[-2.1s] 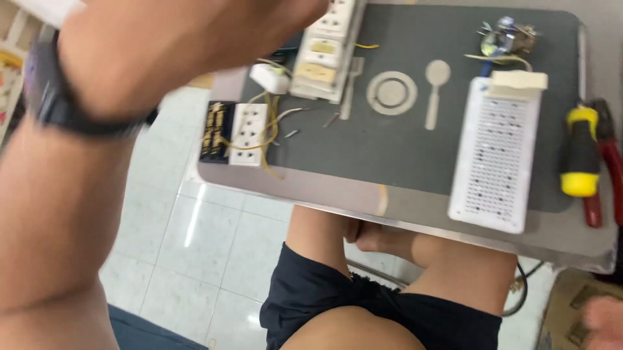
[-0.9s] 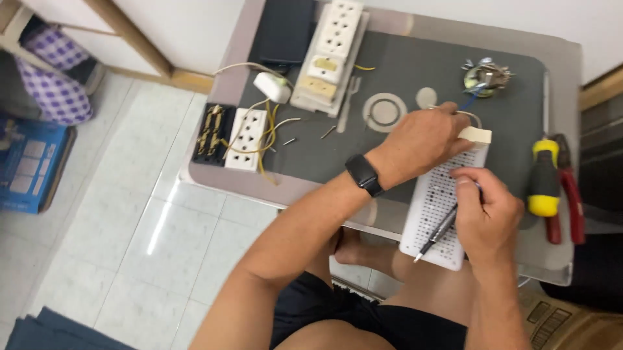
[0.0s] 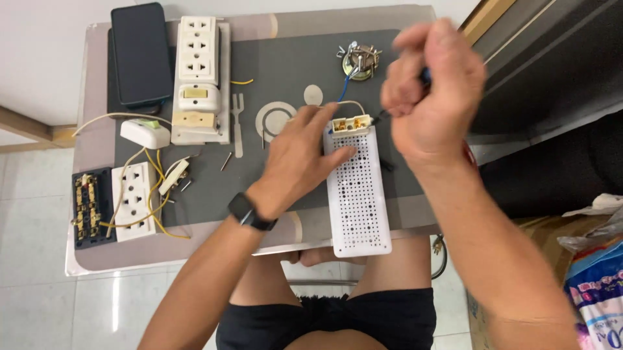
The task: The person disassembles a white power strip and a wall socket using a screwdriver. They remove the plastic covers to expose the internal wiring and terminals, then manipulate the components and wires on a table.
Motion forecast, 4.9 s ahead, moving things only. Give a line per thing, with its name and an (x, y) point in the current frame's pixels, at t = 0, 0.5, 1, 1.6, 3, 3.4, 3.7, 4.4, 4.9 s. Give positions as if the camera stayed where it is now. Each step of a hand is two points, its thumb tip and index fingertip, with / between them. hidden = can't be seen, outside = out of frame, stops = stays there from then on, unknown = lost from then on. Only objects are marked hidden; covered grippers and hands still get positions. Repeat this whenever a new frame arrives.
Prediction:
white perforated plastic base: (356, 190) (371, 195) (367, 205) (361, 207) (364, 208) (368, 207) (374, 206) (342, 202) (341, 202)
cream terminal block with blue and white wires: (350, 124) (354, 136) (342, 142) (343, 143) (346, 144) (345, 144) (344, 143) (326, 135) (324, 136)
black screwdriver with blue cap: (401, 99) (396, 111) (381, 108) (368, 105) (364, 121) (356, 117) (359, 116) (334, 111) (336, 102)
left hand: (343, 152)/(333, 113) (349, 149)/(347, 131) (345, 154)/(344, 140) (345, 157)/(344, 138) (345, 153)/(345, 135) (344, 154)/(337, 133) (348, 154)/(341, 128) (318, 145)/(323, 124) (326, 145)/(327, 125)
right hand: (445, 33)/(404, 45) (419, 73)/(382, 102) (381, 82)/(364, 61) (345, 88)/(351, 72) (364, 121)/(336, 95) (345, 117)/(336, 87) (346, 109)/(336, 92) (323, 99)/(311, 95) (340, 99)/(305, 67)

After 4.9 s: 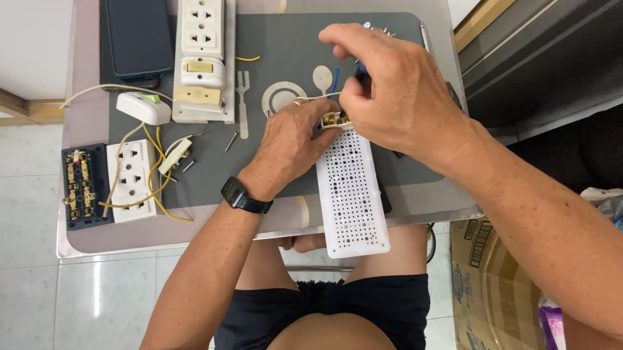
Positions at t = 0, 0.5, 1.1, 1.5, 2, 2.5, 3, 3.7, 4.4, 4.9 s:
white perforated plastic base: (351, 189) (353, 188) (351, 188) (351, 189) (351, 189) (352, 188) (357, 189) (351, 188) (325, 185) (349, 181)
cream terminal block with blue and white wires: (337, 120) (335, 119) (339, 120) (336, 122) (338, 123) (335, 124) (333, 128) (328, 116) (312, 125) (302, 130)
black screwdriver with blue cap: (358, 83) (344, 81) (355, 87) (363, 91) (349, 86) (368, 91) hidden hidden hidden hidden
left hand: (336, 130)/(338, 109) (336, 129)/(332, 114) (339, 131)/(342, 108) (350, 130)/(347, 111) (345, 131)/(345, 111) (346, 130)/(347, 108) (348, 126)/(344, 117) (335, 120)/(333, 104) (313, 121)/(303, 111) (316, 120)/(300, 120)
right hand: (362, 80)/(328, 43) (344, 75)/(338, 60) (361, 82)/(343, 51) (366, 90)/(333, 56) (350, 79)/(349, 67) (361, 86)/(340, 60) (373, 103)/(332, 80) (357, 80)/(344, 82) (324, 85)/(299, 70) (322, 88)/(297, 76)

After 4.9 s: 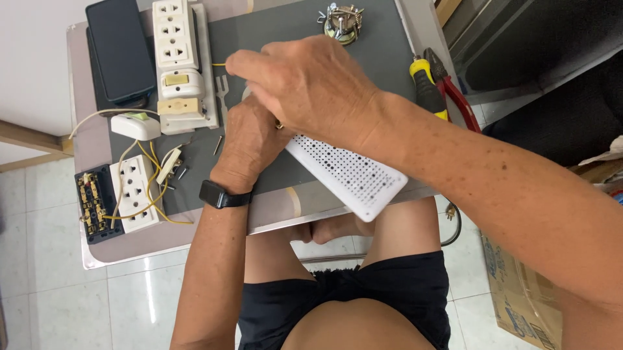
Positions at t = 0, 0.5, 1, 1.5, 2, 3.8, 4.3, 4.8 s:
white perforated plastic base: (339, 167) (330, 175) (319, 173) (324, 154) (331, 163) stops
cream terminal block with blue and white wires: (279, 124) (277, 116) (275, 108) (273, 98) (264, 87) hidden (125, 137) (103, 144)
black screwdriver with blue cap: hidden (279, 98) (294, 76) (314, 43) (364, 142) hidden hidden hidden
left hand: (291, 112)/(277, 114) (284, 112)/(273, 116) (278, 113)/(270, 116) (288, 99)/(277, 96) (282, 78)/(283, 82) (142, 167)/(92, 128) (146, 141)/(124, 133) (87, 134)/(100, 136)
right hand: (268, 80)/(239, 73) (262, 98)/(241, 69) (267, 103)/(227, 87) (302, 36)/(263, 12) (335, 159)/(326, 131) unknown

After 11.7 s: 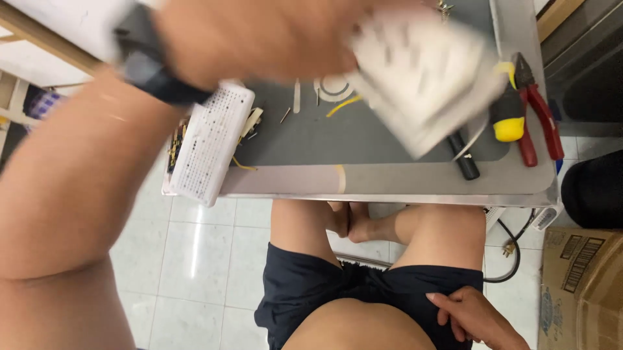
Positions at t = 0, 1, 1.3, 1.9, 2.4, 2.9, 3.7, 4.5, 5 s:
black screwdriver with blue cap: hidden hidden (521, 306) (428, 87) (382, 74) (367, 49) hidden (381, 78) (378, 100)
white power strip with switch: (428, 78) (376, 116) stops
left hand: (361, 39)/(408, 34) (324, 104)/(326, 106) (295, 98)/(294, 82) (386, 180)/(367, 92) (390, 177)/(364, 93) (388, 179)/(365, 93) (388, 172)/(367, 100) (387, 179)/(364, 94) (387, 179)/(362, 98)
right hand: (429, 293)/(442, 325) (429, 292)/(441, 325) (487, 304)/(471, 279) (421, 45)/(412, 19) (385, 22)/outside (322, 46)/(301, 48) (341, 26)/(316, 25) (365, 52)/(389, 55) (373, 63)/(347, 56)

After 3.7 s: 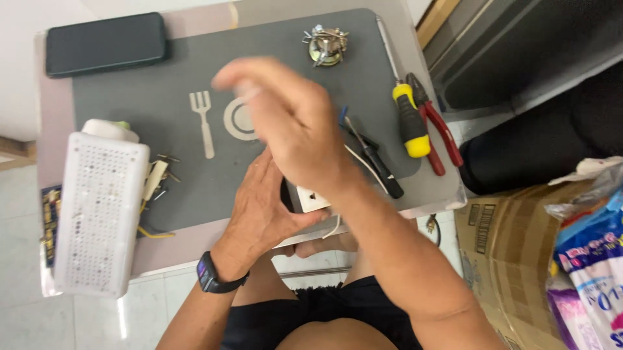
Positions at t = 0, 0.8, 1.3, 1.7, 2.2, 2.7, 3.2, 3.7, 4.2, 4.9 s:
black screwdriver with blue cap: hidden (302, 126) (305, 154) (307, 132) (304, 160) (302, 148) (304, 148) (308, 159) (303, 155) (295, 148)
right hand: (248, 89)/(217, 88) (279, 102)/(305, 103) (292, 117)/(261, 110) (313, 118)/(277, 104) (274, 107)/(298, 119) (305, 129)/(266, 109) (285, 115)/(283, 109) (312, 131)/(257, 121) (263, 103)/(251, 109) (304, 136)/(253, 123)

